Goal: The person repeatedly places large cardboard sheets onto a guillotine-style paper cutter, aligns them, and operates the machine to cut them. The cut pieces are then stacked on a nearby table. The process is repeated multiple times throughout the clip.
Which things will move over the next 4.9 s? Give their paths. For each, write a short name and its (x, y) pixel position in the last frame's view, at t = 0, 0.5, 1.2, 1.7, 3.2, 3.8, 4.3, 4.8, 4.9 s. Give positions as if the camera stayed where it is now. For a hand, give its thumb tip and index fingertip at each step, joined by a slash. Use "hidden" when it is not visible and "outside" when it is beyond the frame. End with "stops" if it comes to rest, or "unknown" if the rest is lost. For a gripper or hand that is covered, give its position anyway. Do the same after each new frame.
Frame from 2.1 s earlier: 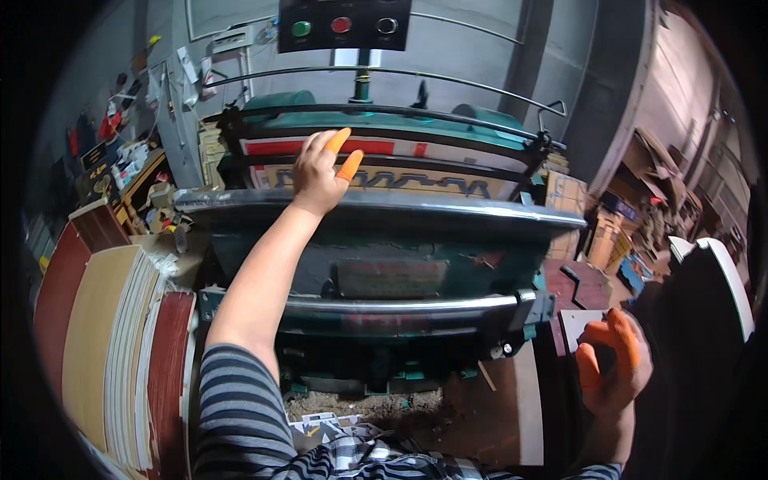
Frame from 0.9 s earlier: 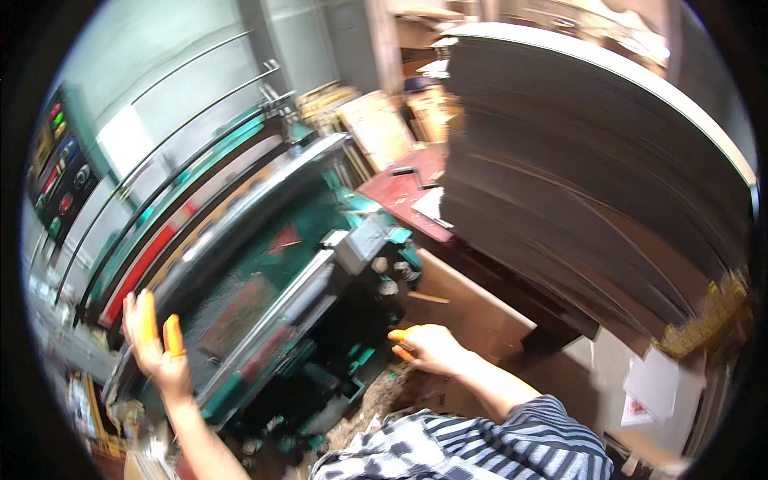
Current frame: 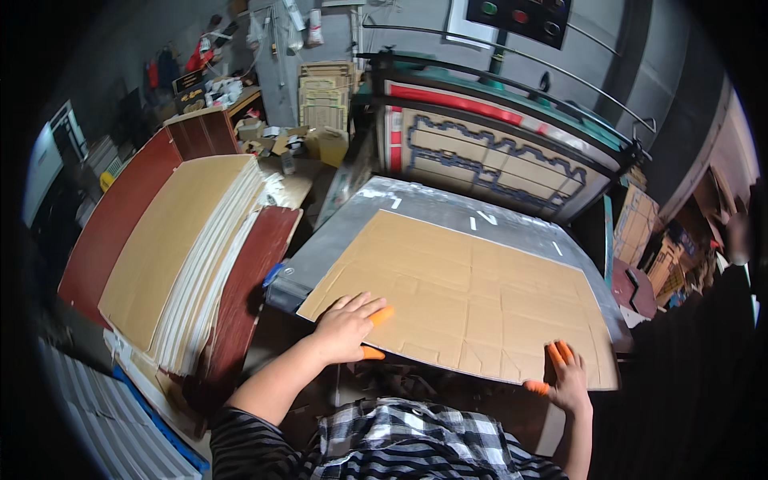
large brown cardboard sheet: (462, 300) (412, 260) (149, 255) (169, 235) stops
large brown cardboard sheet: hidden hidden hidden hidden (513, 254) (481, 252) (493, 251) (489, 246) (481, 243)
left hand: (371, 344)/(373, 320) (268, 202)/(278, 199) (155, 318)/(153, 309) (173, 295)/(162, 273) (419, 285)/(414, 244) (397, 287)/(389, 263) (479, 312)/(475, 282) (482, 318)/(472, 289) (476, 318)/(469, 288)
right hand: (526, 386)/(551, 349) (513, 346)/(504, 321) (242, 343)/(225, 323) (653, 349)/(673, 328) (523, 303)/(518, 283) (483, 322)/(500, 297) (486, 306)/(501, 285) (547, 130)/(562, 93) (545, 79)/(557, 43)

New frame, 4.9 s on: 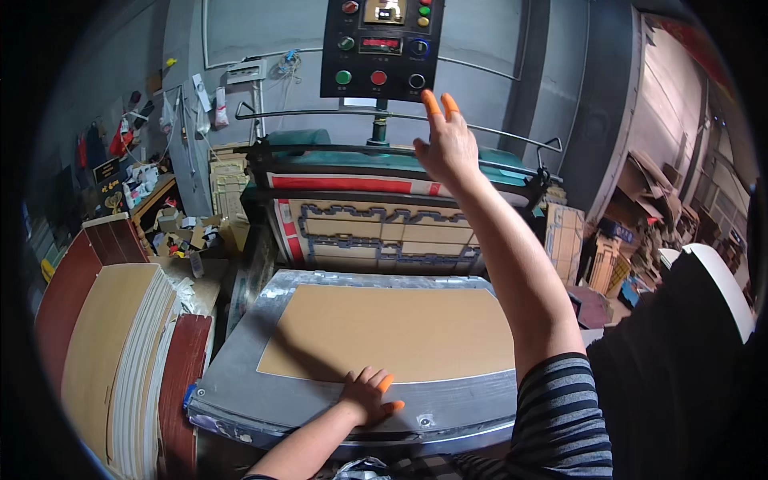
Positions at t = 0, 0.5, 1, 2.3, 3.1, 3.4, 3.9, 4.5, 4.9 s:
large brown cardboard sheet: (390, 331) (387, 336) hidden hidden (372, 411) (391, 405) hidden hidden hidden
left hand: (401, 406)/(389, 377) (413, 408)/(398, 378) (393, 235)/(386, 213) (399, 273)/(392, 241) (281, 452)/(282, 431) (245, 394)/(249, 381) unknown
right hand: (423, 145)/(431, 99) (444, 93)/(444, 66) (604, 316)/(620, 278) (566, 396)/(573, 384) (480, 446)/(486, 426) (480, 425)/(475, 415) (164, 342)/(143, 324) (232, 474)/(223, 462) outside/(239, 474)

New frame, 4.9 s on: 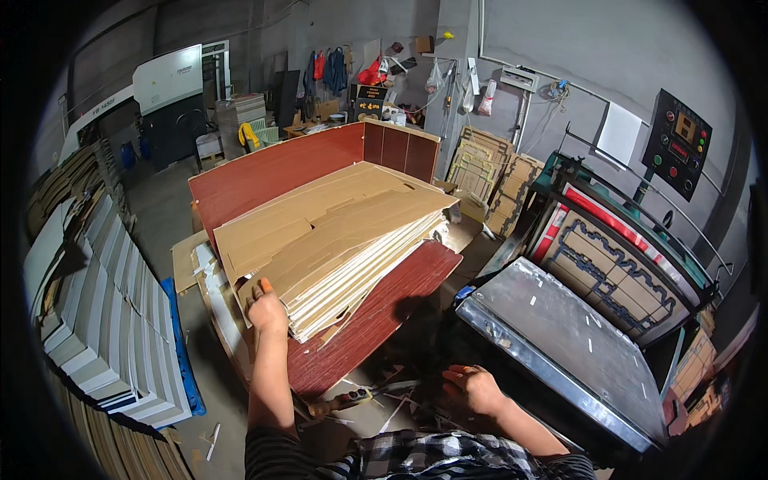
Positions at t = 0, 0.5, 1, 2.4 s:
large brown cardboard sheet: (330, 228) (359, 211) (575, 240) (575, 240)
left hand: (267, 289)/(262, 286) (303, 271)/(299, 269) (407, 241)/(413, 220) (555, 354)/(550, 328)
right hand: (449, 388)/(447, 375) (497, 409)/(496, 395) unknown

